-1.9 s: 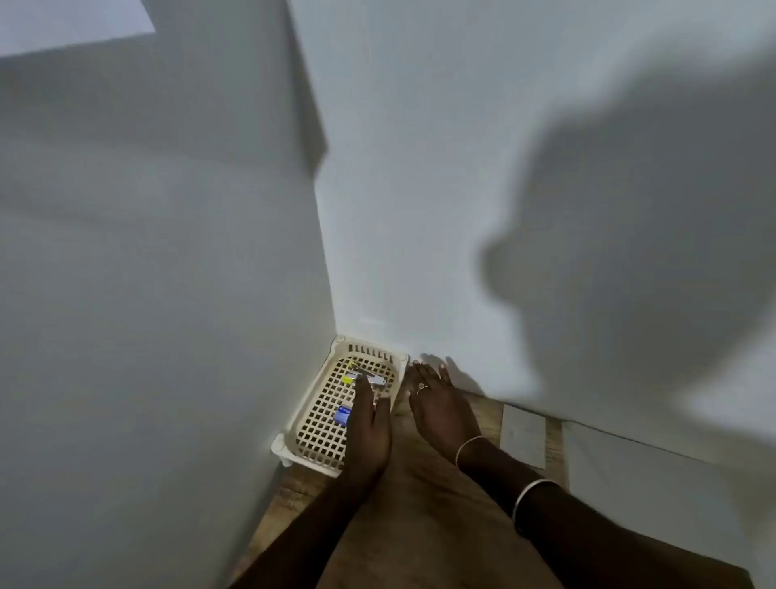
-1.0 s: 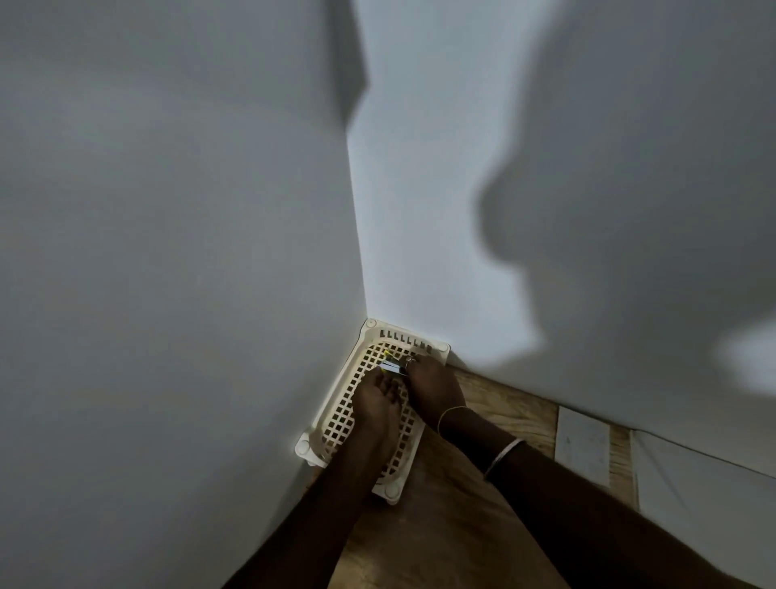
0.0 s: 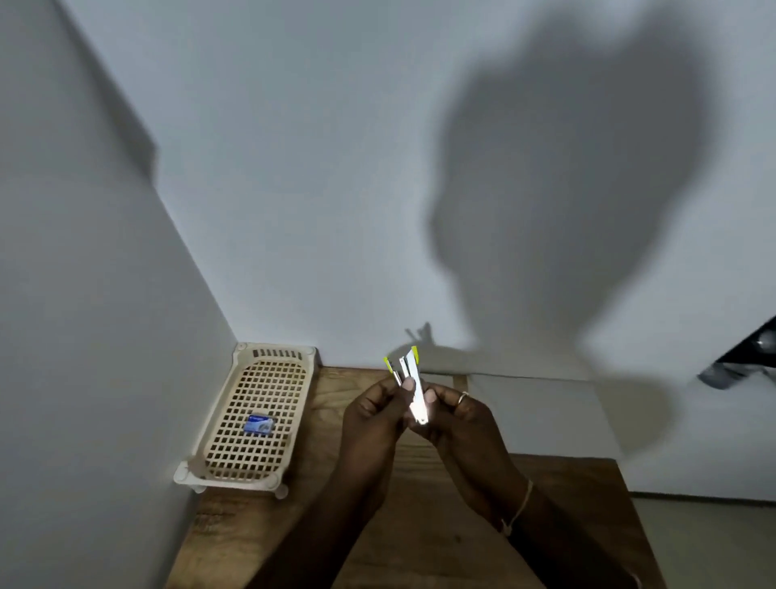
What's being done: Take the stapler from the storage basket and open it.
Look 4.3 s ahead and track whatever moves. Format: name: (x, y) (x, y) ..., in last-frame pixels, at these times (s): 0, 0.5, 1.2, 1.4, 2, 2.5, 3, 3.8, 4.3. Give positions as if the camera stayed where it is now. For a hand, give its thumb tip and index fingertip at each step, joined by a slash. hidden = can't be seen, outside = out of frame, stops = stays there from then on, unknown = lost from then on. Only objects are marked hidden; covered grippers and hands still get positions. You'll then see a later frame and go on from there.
silver stapler with yellow tips: (411, 385) (454, 408) (444, 438) (438, 440) (433, 435) (417, 434) (429, 431) (452, 519) (450, 527)
left hand: (412, 385)/(422, 385) (436, 398)/(447, 395) (416, 409)/(425, 401) (408, 409)/(415, 402) (412, 421)/(420, 411) (393, 409)/(405, 409) (400, 410)/(409, 406) (429, 533)/(422, 510) (421, 540)/(420, 518)
right hand: (422, 392)/(405, 384) (462, 408)/(455, 393) (427, 395)/(400, 394) (420, 394)/(401, 397) (417, 450)/(420, 419) (416, 422)/(429, 421) (441, 447)/(442, 405) (475, 521)/(464, 513) (470, 538)/(464, 526)

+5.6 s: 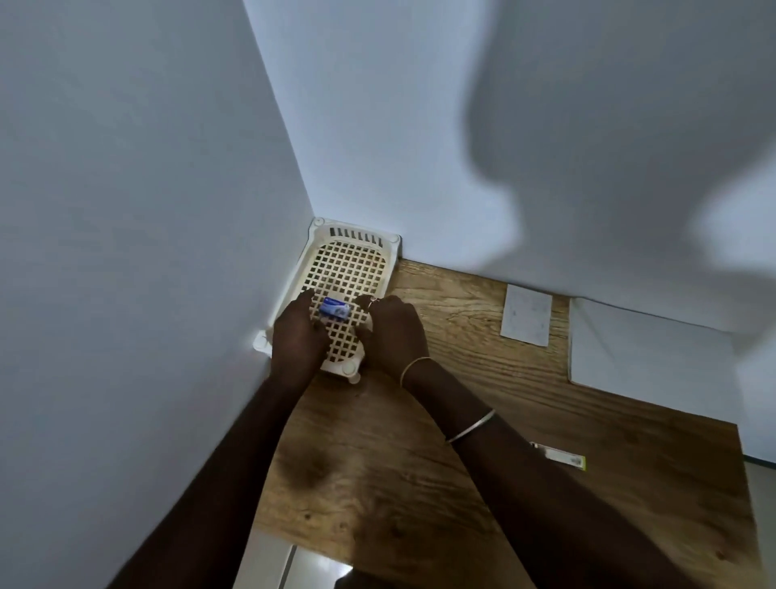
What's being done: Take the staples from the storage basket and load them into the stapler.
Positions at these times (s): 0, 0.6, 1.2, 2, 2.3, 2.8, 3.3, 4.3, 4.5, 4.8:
small blue staple box: (335, 308) (355, 302) (510, 347) (586, 386) (592, 385) (573, 378) (571, 385) (522, 388) (507, 386) (468, 410)
strip of metal staples: hidden hidden hidden hidden hidden (627, 411) (607, 413) (576, 396) (551, 389) (496, 397)
left hand: (315, 326)/(326, 298) (341, 314)/(330, 286) (506, 360)/(490, 341) (580, 390)/(564, 379) (593, 394)/(572, 379) (569, 386)/(565, 375) (573, 396)/(553, 379) (525, 405)/(508, 373) (512, 404)/(494, 373) (475, 430)/(456, 403)
right hand: (359, 329)/(361, 309) (365, 313)/(373, 286) (523, 374)/(555, 319) (637, 428)/(645, 396) (647, 419)/(642, 403) (625, 417)/(623, 393) (614, 421)/(615, 406) (581, 408)/(586, 405) (556, 399)/(560, 396) (499, 402)/(503, 405)

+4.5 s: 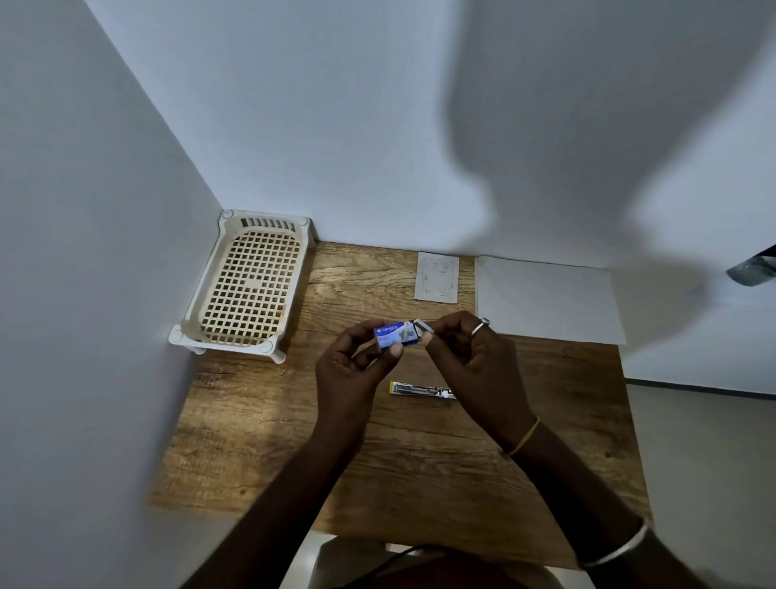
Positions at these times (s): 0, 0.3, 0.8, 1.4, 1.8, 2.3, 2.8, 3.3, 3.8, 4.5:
silver stapler with yellow tips: (439, 392) (439, 392) (439, 392) (439, 392) (439, 392) (439, 392) (418, 390) (420, 391) (424, 391) (428, 393)
small blue staple box: (396, 334) (373, 364) (341, 428) hidden hidden hidden hidden hidden hidden hidden
strip of metal staples: (423, 327) (391, 347) (342, 404) (389, 382) (409, 369) (415, 374) (404, 386) (407, 387) (411, 386) (419, 390)
left hand: (398, 348)/(383, 325) (379, 381)/(360, 359) (352, 432)/(333, 432) (382, 386)/(388, 377) (404, 363)/(410, 366) (397, 367)/(395, 359) (399, 403)/(398, 377) (391, 393)/(397, 382) (394, 394)/(400, 373) (399, 394)/(410, 383)
right hand: (428, 335)/(431, 331) (394, 350)/(398, 353) (349, 407)/(353, 408) (392, 387)/(398, 387) (415, 377)/(410, 364) (419, 377)/(419, 372) (412, 387)/(412, 377) (415, 389)/(416, 382) (425, 393)/(428, 388) (430, 390)/(432, 391)

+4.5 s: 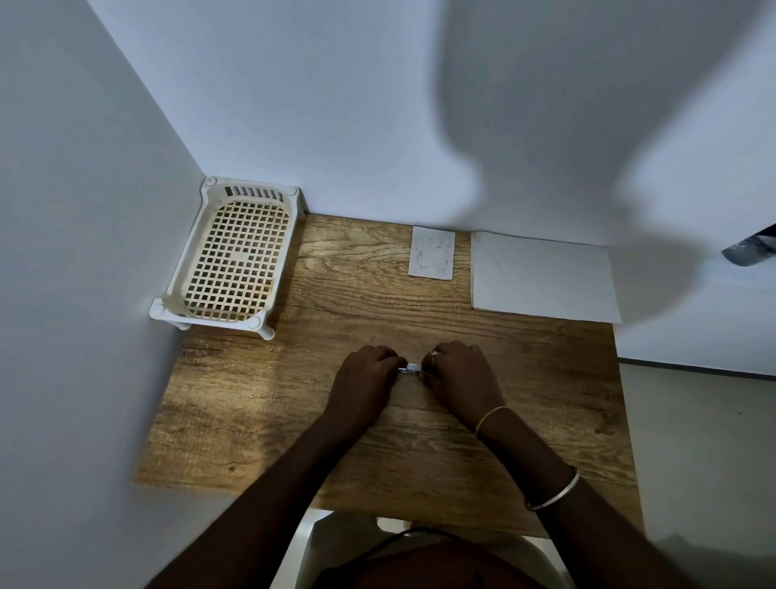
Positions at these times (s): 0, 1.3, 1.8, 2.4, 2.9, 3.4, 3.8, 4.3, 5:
silver stapler with yellow tips: (422, 370) (449, 336) (450, 321) (472, 365) (488, 389) (493, 394) (497, 394) (503, 410) (508, 422)
left hand: (392, 371)/(404, 360) (412, 318)/(397, 279) (406, 291)/(411, 268) (420, 299)/(434, 280) (438, 310)/(451, 293) (442, 315)/(457, 301) (442, 315)/(458, 302) (458, 334)/(470, 319) (461, 347)/(476, 332)
right hand: (424, 368)/(425, 368) (429, 339)/(431, 325) (430, 317)/(420, 280) (453, 294)/(430, 271) (454, 327)/(428, 306) (458, 325)/(441, 316) (454, 335)/(434, 315) (466, 358)/(451, 340) (468, 360)/(460, 353)

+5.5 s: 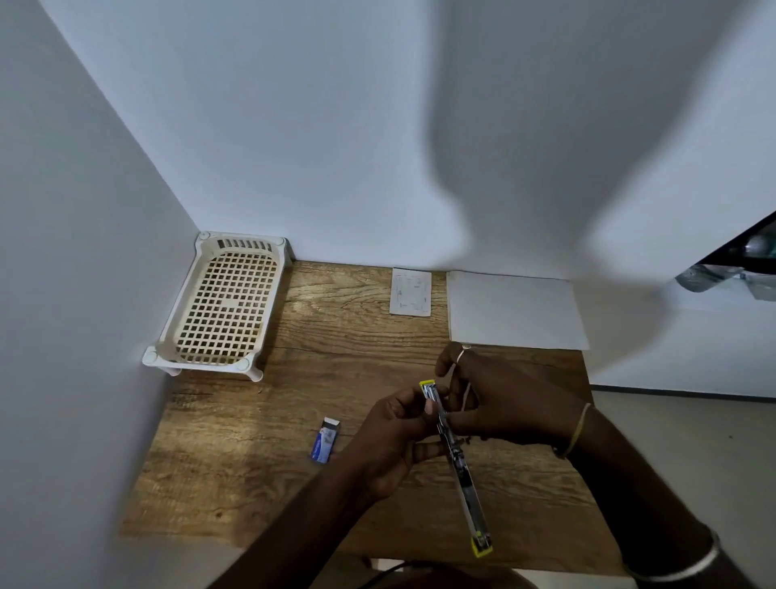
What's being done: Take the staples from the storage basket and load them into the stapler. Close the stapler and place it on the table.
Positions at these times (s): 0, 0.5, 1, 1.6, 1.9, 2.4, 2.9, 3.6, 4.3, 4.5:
silver stapler with yellow tips: (453, 454) (447, 449) (450, 450) (453, 450) (454, 449) (452, 434) (445, 415) (434, 411) (420, 418) (416, 419)
left hand: (441, 403)/(452, 393) (434, 411)/(444, 395) (439, 416)/(448, 396) (439, 410)/(451, 393) (438, 407)/(443, 388) (434, 394)/(443, 378) (422, 393)/(429, 373) (445, 420)/(434, 391) (415, 435)/(408, 394) (408, 436)/(405, 393)
right hand: (441, 423)/(438, 379) (456, 393)/(439, 398) (437, 424)/(434, 413) (434, 419)/(421, 400) (436, 409)/(433, 404) (451, 395)/(448, 390) (452, 438)/(448, 395) (427, 426)/(421, 414) (428, 433)/(424, 412) (429, 434)/(425, 416)

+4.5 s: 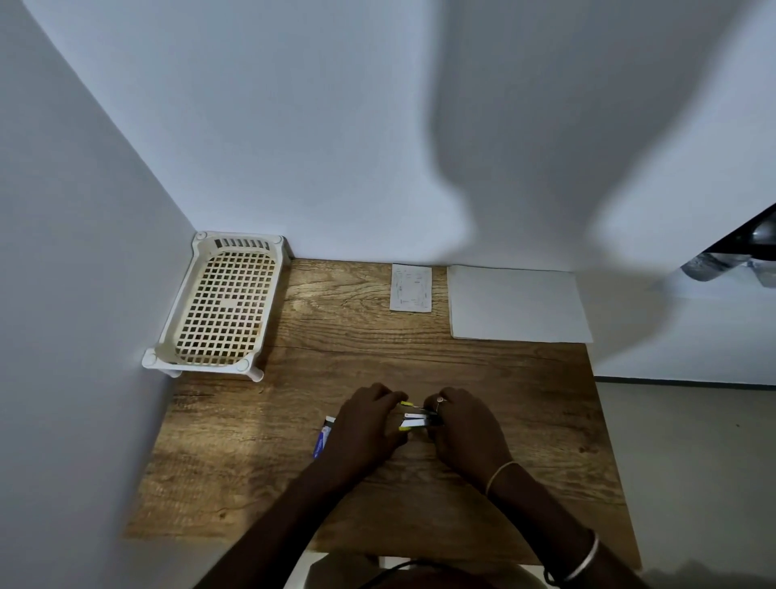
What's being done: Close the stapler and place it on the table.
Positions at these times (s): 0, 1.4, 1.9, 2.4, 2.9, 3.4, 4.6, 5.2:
left hand: (410, 433)/(407, 390) (406, 447)/(402, 398) (406, 448)/(401, 396) (405, 449)/(397, 390) (399, 453)/(396, 392) (384, 464)/(383, 401) (440, 498)/(441, 442) unknown
right hand: (432, 431)/(427, 412) (420, 439)/(422, 409) (426, 444)/(424, 407) (427, 448)/(431, 405) (434, 451)/(447, 404) (431, 458)/(448, 417) (521, 499)/(532, 463) unknown

